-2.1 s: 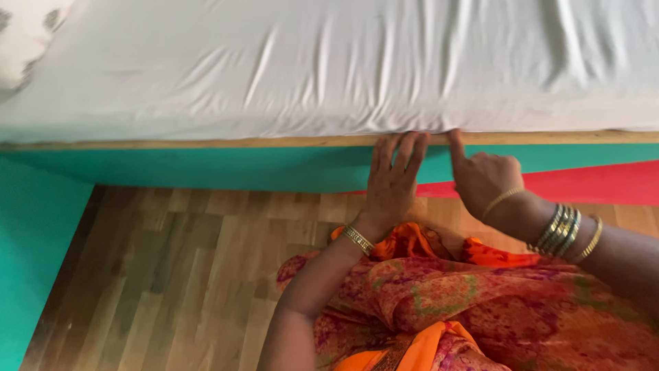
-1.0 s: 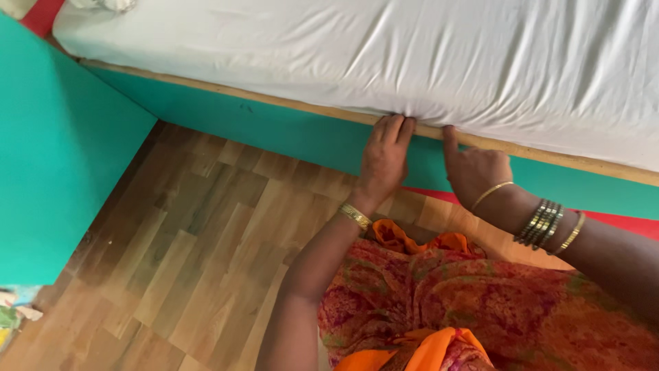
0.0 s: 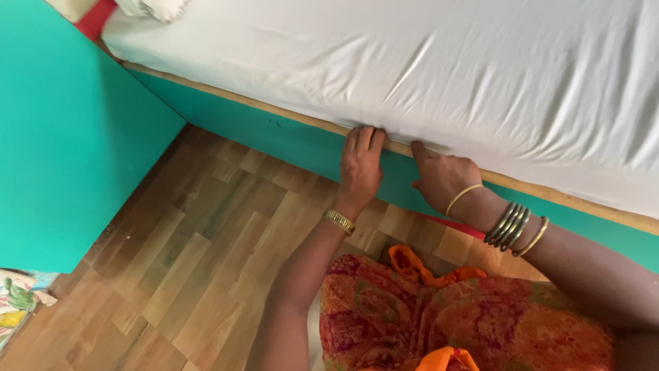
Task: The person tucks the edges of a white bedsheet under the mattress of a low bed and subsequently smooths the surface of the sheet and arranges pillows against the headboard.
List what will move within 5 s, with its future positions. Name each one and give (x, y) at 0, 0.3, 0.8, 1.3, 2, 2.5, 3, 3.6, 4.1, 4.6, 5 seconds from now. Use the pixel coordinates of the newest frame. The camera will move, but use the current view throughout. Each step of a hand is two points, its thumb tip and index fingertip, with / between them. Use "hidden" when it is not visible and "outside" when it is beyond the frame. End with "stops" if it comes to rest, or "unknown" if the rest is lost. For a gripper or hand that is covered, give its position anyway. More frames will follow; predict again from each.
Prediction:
white bedsheet: (422, 70) (421, 65) (407, 63) (396, 55) (375, 64) (387, 57) (375, 63) (396, 61) (390, 71) (409, 76) (416, 82)
left hand: (373, 155)/(382, 129) (347, 159)/(353, 128) (324, 139)/(327, 117) (319, 150)/(327, 118) (276, 131)/(283, 113) (278, 132)/(286, 110) (246, 115)/(252, 101) (258, 114)/(256, 98) (303, 136)/(308, 115) (321, 127)/(321, 109) (346, 155)/(356, 135)
right hand: (414, 187)/(421, 143) (413, 201)/(413, 149) (352, 169)/(359, 135) (366, 177)/(363, 120) (311, 160)/(311, 124) (336, 181)/(328, 127) (287, 150)/(290, 121) (310, 162)/(298, 111) (334, 172)/(334, 125) (357, 167)/(351, 119) (398, 192)/(398, 144)

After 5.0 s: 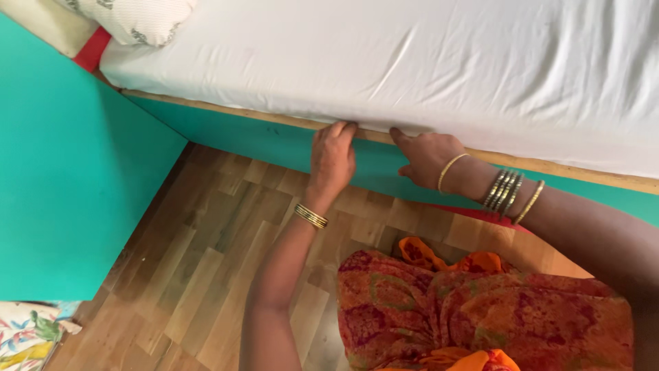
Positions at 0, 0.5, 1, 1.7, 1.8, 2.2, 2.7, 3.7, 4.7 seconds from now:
white bedsheet: (407, 64) (395, 70) (429, 57) (442, 57) (455, 54) (488, 63) (514, 48) (589, 22) outside
left hand: (346, 145)/(353, 124) (356, 140)/(361, 122) (396, 150)/(404, 132) (423, 156)/(435, 137) (418, 159)/(433, 136) (499, 182)/(523, 169) (534, 180)/(561, 157) (654, 193)/outside outside
right hand: (402, 176)/(396, 129) (373, 169)/(385, 138) (484, 193)/(477, 138) (450, 198)/(453, 131) (492, 220)/(482, 152) (587, 220)/(587, 166) (559, 223)/(577, 161) outside outside

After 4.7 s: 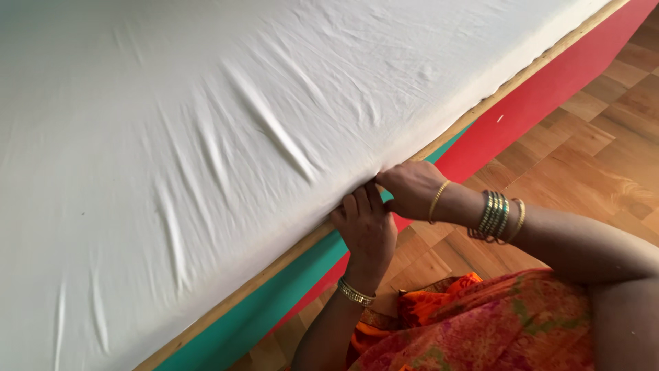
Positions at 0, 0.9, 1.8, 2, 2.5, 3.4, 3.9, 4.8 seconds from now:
white bedsheet: (216, 129) (211, 136) (147, 223) (149, 226) (96, 272) (62, 307) (61, 316) (66, 307)
left hand: (383, 199)/(366, 179) (411, 184)/(406, 161) (315, 273)/(294, 251) (317, 268)/(302, 251) (214, 344)/(176, 335) outside outside outside/(124, 365)
right hand: (386, 209)/(379, 180) (417, 179)/(422, 163) (338, 261)/(346, 231) (338, 256)/(335, 240) (280, 318)/(252, 269) (241, 357)/(207, 303) outside/(168, 336) (202, 364)/(161, 334)

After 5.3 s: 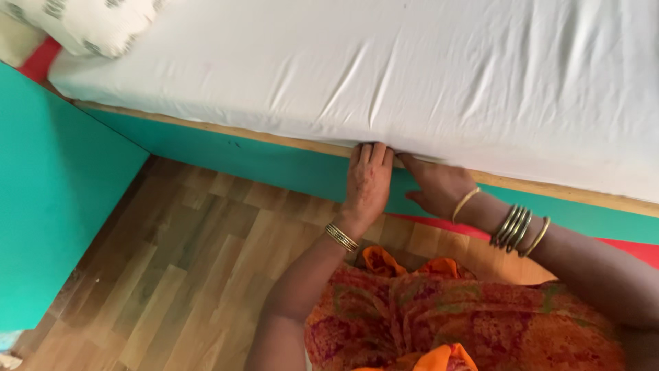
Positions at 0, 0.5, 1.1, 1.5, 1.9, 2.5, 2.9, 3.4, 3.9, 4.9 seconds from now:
white bedsheet: (391, 74) (417, 73) (385, 85) (348, 67) (315, 70) (321, 60) (307, 62) (324, 57) (302, 58) (361, 62)
left hand: (384, 163)/(387, 144) (410, 178)/(424, 159) (394, 192)/(405, 163) (254, 156)/(244, 128) (244, 146)/(244, 123) (231, 162)/(234, 127) (183, 136)/(174, 106) (188, 120)/(179, 105) (216, 138)/(219, 119) (304, 152)/(310, 130)
right hand: (410, 199)/(403, 152) (466, 210)/(466, 163) (435, 217)/(448, 158) (312, 179)/(296, 133) (253, 169)/(248, 136) (291, 181)/(276, 130) (244, 160)/(247, 127) (269, 181)/(257, 128) (234, 160)/(238, 125) (326, 181)/(333, 147)

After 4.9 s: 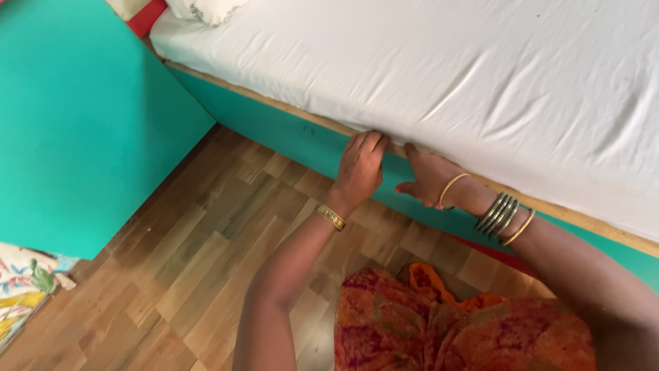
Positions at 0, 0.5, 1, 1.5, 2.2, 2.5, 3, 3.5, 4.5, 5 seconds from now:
white bedsheet: (458, 74) (480, 96) (554, 102) (554, 103) outside outside outside outside outside outside
left hand: (377, 156)/(388, 136) (384, 155)/(394, 134) (501, 213)/(524, 191) (485, 204)/(508, 189) outside outside outside outside outside outside
right hand: (398, 189)/(409, 155) (421, 212)/(423, 153) (563, 273)/(561, 209) (523, 250)/(543, 199) outside outside outside outside outside outside

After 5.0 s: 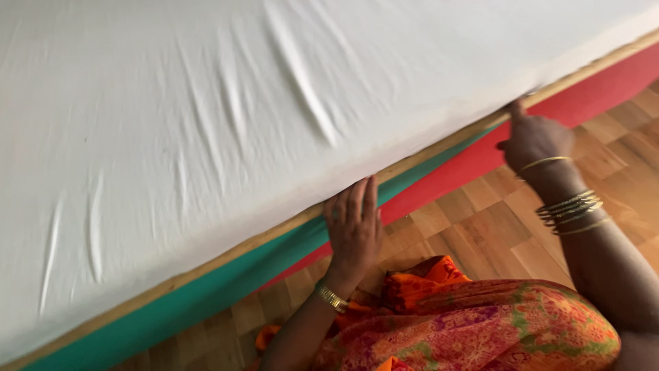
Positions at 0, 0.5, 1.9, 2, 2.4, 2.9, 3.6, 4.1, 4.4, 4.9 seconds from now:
white bedsheet: (221, 111) (208, 140) (110, 212) (112, 216) (120, 215) (121, 218) (133, 209) (136, 221) (143, 220) (163, 205)
left hand: (379, 208)/(369, 179) (356, 220)/(344, 188) (182, 308)/(161, 291) (188, 303)/(174, 284) (192, 299)/(183, 283) (150, 330)/(126, 312) (161, 347)/(141, 306) (195, 306)/(178, 282) (200, 295)/(185, 288) (231, 328)/(218, 307)
right hand: (497, 144)/(515, 104) (472, 135)/(484, 108) (238, 294)/(212, 258) (228, 301)/(213, 267) (233, 302)/(217, 268) (211, 317)/(170, 282) (234, 317)/(195, 276) (253, 281)/(234, 257) (245, 281)/(244, 271) (292, 282)/(255, 252)

